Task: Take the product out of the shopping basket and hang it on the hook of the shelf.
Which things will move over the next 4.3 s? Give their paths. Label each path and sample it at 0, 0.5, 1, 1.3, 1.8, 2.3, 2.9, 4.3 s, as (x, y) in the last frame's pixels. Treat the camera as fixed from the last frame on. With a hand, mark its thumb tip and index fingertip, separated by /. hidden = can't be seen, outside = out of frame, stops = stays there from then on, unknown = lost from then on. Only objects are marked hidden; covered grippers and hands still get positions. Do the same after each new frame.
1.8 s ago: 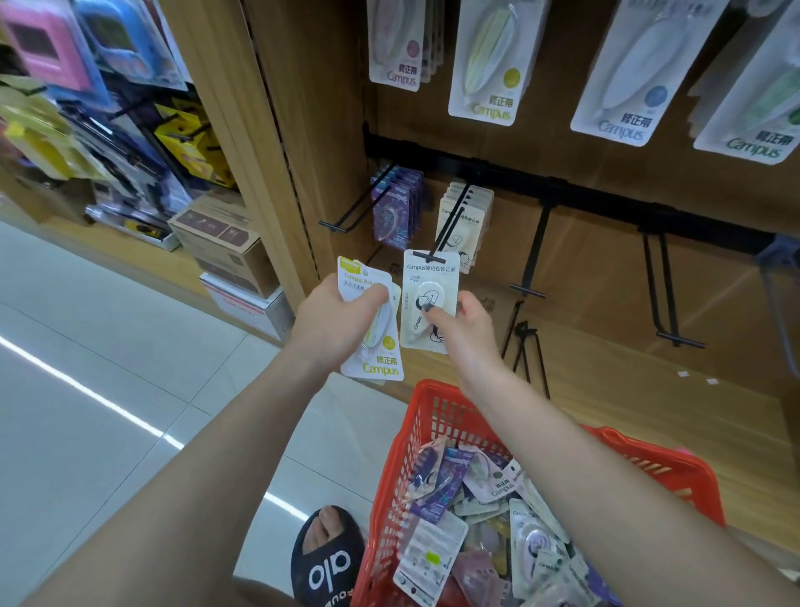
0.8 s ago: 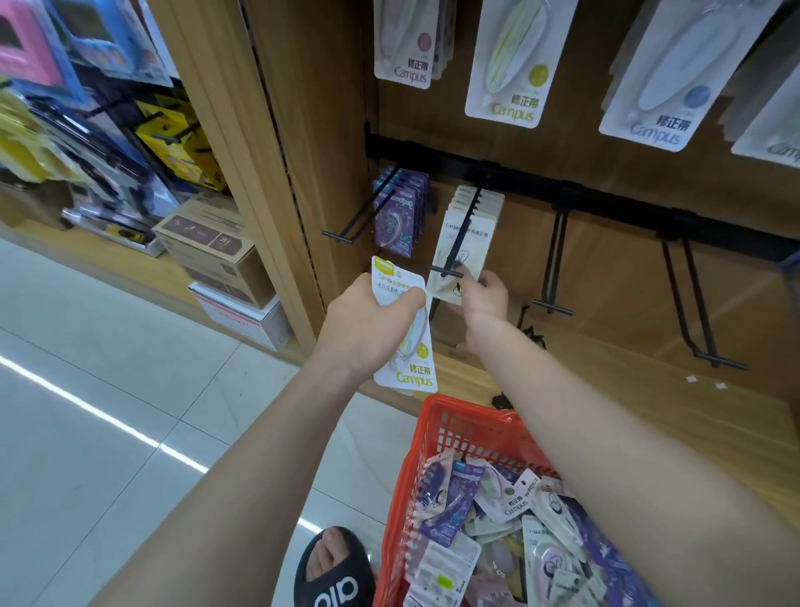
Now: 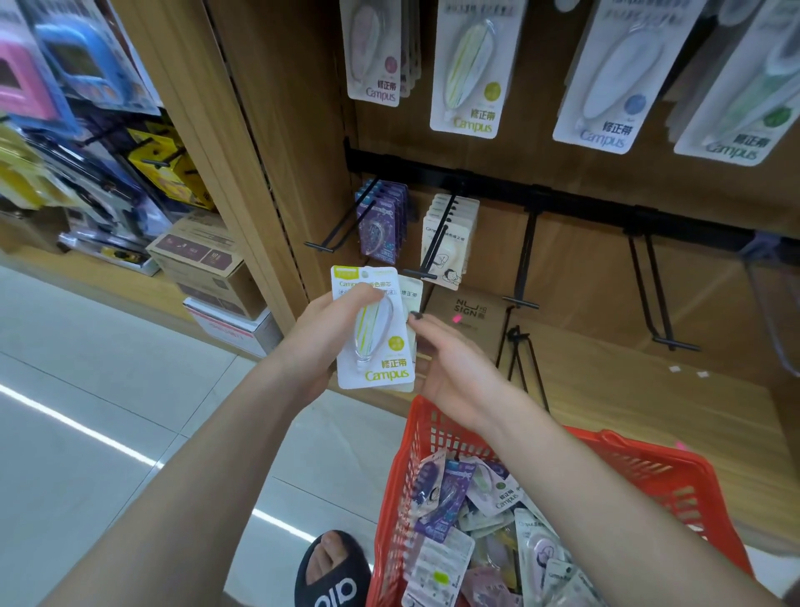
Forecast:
yellow Campus correction tape pack: (371, 327) (364, 327) (348, 315) (351, 313) (356, 311) (365, 310) (377, 310) (368, 316)
white cartoon correction tape pack: hidden (418, 355) (430, 319) (431, 330) (413, 311) (426, 308) (439, 255) (439, 255)
white cartoon correction tape pack: (410, 313) (403, 339) (386, 330) (388, 330) (388, 330) (398, 328) (411, 327) (425, 315)
left hand: (379, 294)/(390, 295) (371, 299)/(383, 305) (351, 284)/(361, 284) (355, 281)/(365, 282) (358, 279)/(369, 283) (367, 274)/(377, 278) (381, 279)/(391, 281) (376, 290)/(374, 281)
right hand: (405, 319)/(392, 320) (419, 340)/(405, 335) (436, 309)/(433, 305) (439, 322)/(435, 319) (417, 306)/(413, 302) (430, 303)/(429, 307) (433, 292)/(427, 307) (432, 306)/(428, 301)

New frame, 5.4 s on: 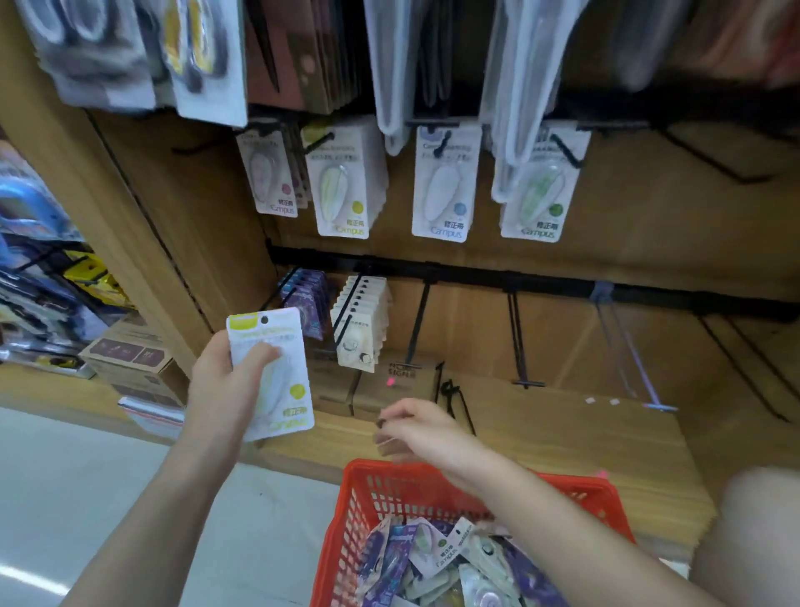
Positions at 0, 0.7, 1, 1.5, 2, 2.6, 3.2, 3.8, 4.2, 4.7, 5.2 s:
yellow Campus correction tape pack: (271, 373) (407, 309) (345, 265) (298, 216) (312, 221) (318, 220) (331, 206) (336, 197) (336, 197) hidden hidden
left hand: (274, 348)/(275, 335) (410, 261)/(411, 254) (255, 209)/(255, 220) (107, 172)/(29, 157) (108, 202)/(41, 164) (111, 203)/(48, 169) (112, 203)/(47, 171) (230, 339)/(189, 315) (412, 564)/(401, 539) (404, 594)/(372, 548) (407, 587)/(376, 558)
right hand: (381, 426)/(376, 418) (425, 314)/(419, 294) (346, 267)/(341, 244) (285, 206)/(280, 191) (297, 218)/(297, 204) (302, 215)/(307, 197) (318, 197)/(320, 190) (364, 281)/(385, 263) (477, 537)/(476, 525) outside/(492, 596) outside/(509, 585)

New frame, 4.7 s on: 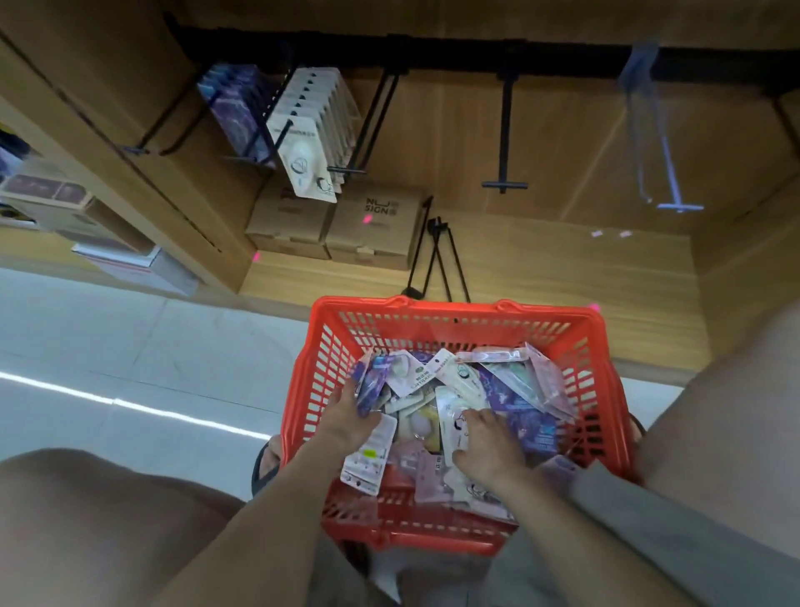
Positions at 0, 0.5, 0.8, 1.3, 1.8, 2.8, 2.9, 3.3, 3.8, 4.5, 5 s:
pink cartoon correction tape pack: hidden (471, 479) (469, 471) (474, 470) (473, 472) (449, 442) (446, 436) (449, 440) (444, 439) (447, 390) (485, 346)
pink cartoon correction tape pack: (458, 423) (458, 423) (458, 423) (458, 423) (458, 423) (458, 423) (458, 423) (457, 409) (439, 408) (468, 378) (468, 385)
white pack with yellow sticker: (369, 453) (369, 453) (369, 453) (369, 453) (369, 453) (390, 459) (389, 456) (391, 450) (382, 444) (390, 434) hidden
left hand: (378, 410)/(350, 376) (383, 405)/(355, 384) (379, 399)/(362, 381) (405, 406)/(396, 366) (407, 412)/(386, 390) (394, 426)/(404, 408) (395, 425)/(401, 411) (369, 417)/(378, 412) (360, 476)/(363, 477) (367, 411)/(366, 404) (403, 395)/(404, 390)
right hand: (455, 449)/(463, 411) (474, 446)/(480, 403) (488, 443)/(490, 403) (507, 446)/(508, 411) (508, 460)/(491, 436) (471, 449)/(474, 434) (469, 446)/(468, 433) (470, 446)/(467, 422) (448, 442)/(460, 416) (449, 399)/(459, 378) (482, 356)/(473, 344)

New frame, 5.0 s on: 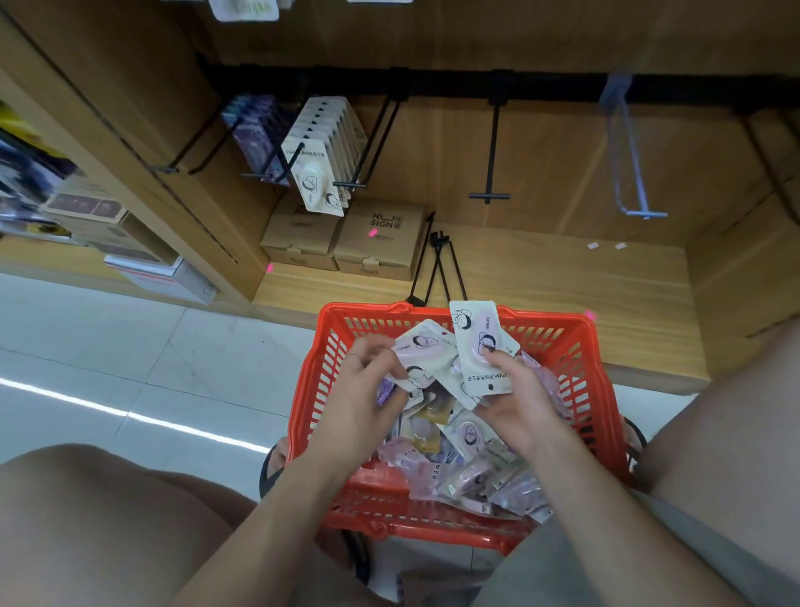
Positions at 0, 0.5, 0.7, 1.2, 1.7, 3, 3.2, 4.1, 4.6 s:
pink cartoon correction tape pack: (480, 347) (472, 352) (465, 358) (468, 358) (439, 353) (379, 287) (364, 279) (318, 269) (320, 249)
pink cartoon correction tape pack: (460, 379) (470, 400) (467, 409) (457, 401) (428, 401) (347, 321) (309, 300) (273, 256) (278, 256)
pink cartoon correction tape pack: (422, 350) (424, 369) (418, 377) (392, 378) (384, 353) (337, 273) (299, 247) (284, 315) hidden
left hand: (401, 389)/(401, 383) (414, 385)/(394, 382) (422, 402)/(393, 359) (395, 403)/(376, 372) (404, 354)/(370, 370) (372, 304)/(352, 289) (336, 281)/(315, 271) (310, 258)/(289, 245) (310, 243)/(285, 241)
right hand: (476, 356)/(469, 346) (465, 359)/(451, 349) (461, 364)/(443, 356) (461, 356)/(441, 360) (436, 357)/(418, 351) (393, 299)/(385, 287) (383, 293)/(384, 269) (369, 280)/(374, 244) (364, 263)/(365, 245)

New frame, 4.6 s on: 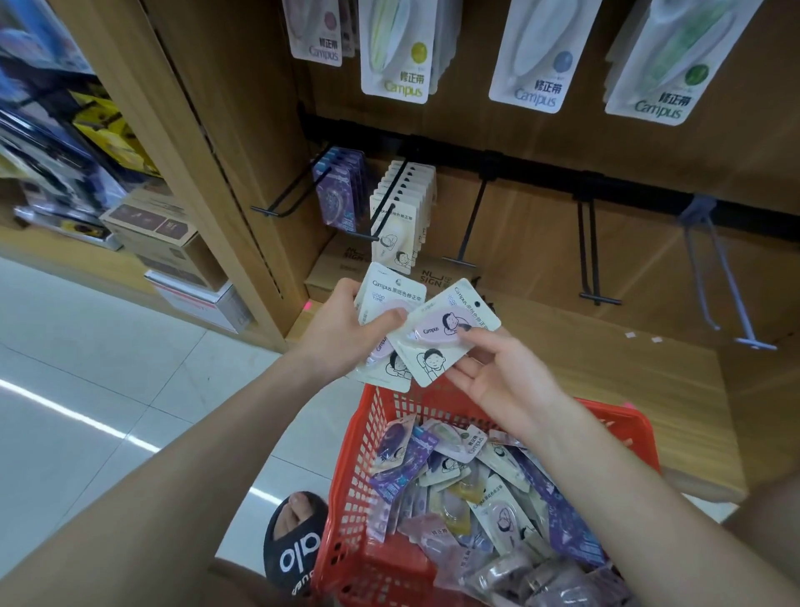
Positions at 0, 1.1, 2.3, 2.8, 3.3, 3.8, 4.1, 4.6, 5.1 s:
pink cartoon correction tape pack: (444, 330) (437, 277) (469, 221) (481, 193) (481, 193) (481, 193) (481, 193) (481, 193) hidden
pink cartoon correction tape pack: (386, 325) (383, 313) (404, 314) (416, 300) (423, 325) (454, 308) (449, 302) (468, 232) (475, 207)
pink cartoon correction tape pack: hidden (369, 262) (385, 266) (394, 275) (402, 284) (391, 306) (389, 303) (400, 297) (404, 288)
left hand: (402, 309)/(374, 301) (402, 300)/(370, 281) (420, 301)/(386, 287) (430, 286)/(397, 274) (432, 292)/(395, 291) (398, 285)/(373, 285) (402, 282)/(379, 283) (407, 276)/(388, 273) (411, 270)/(395, 266)
right hand: (453, 337)/(451, 316) (455, 298)/(457, 282) (476, 233)/(477, 235) (472, 252)/(482, 266) (425, 320)/(414, 308) (454, 316)/(453, 283) (450, 303)/(449, 274) (465, 235)/(466, 232) (475, 251)/(489, 257)

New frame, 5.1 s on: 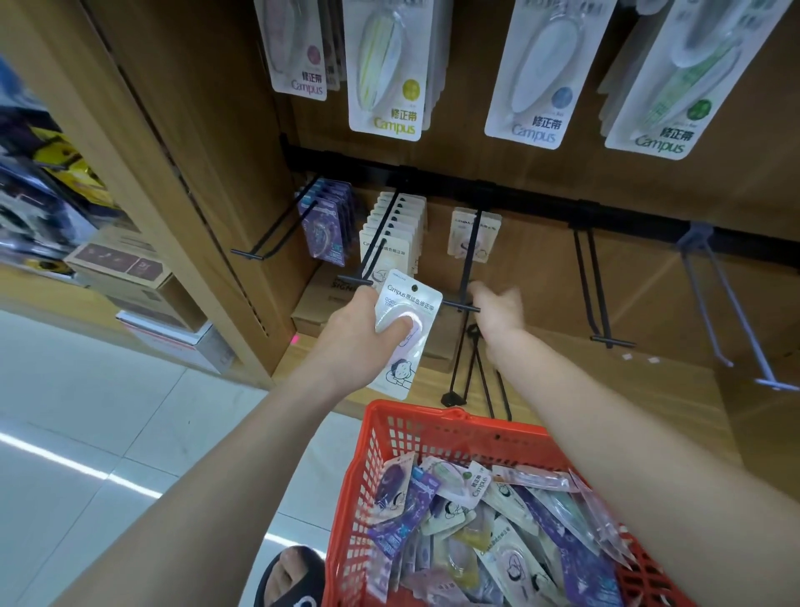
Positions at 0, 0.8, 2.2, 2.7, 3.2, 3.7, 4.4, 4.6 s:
pink cartoon correction tape pack: (401, 333) (440, 343) (453, 332) (469, 253) stops
white cartoon correction tape pack: (510, 506) (510, 506) (510, 506) (510, 506) (510, 506) (504, 504) (490, 505) (485, 518)
left hand: (408, 312)/(390, 307) (301, 287)/(268, 283) (223, 234)/(141, 223) (222, 235)/(142, 226) (296, 316)/(282, 322) (416, 540)/(395, 503) (415, 536)/(394, 498) (402, 529)/(395, 505)
right hand: (471, 283)/(486, 288) (449, 342)/(447, 325) (462, 329)/(460, 320) (478, 246)/(480, 252) (502, 365)/(510, 351) (504, 543)/(510, 493) (489, 529)/(495, 497) (482, 522)/(487, 495)

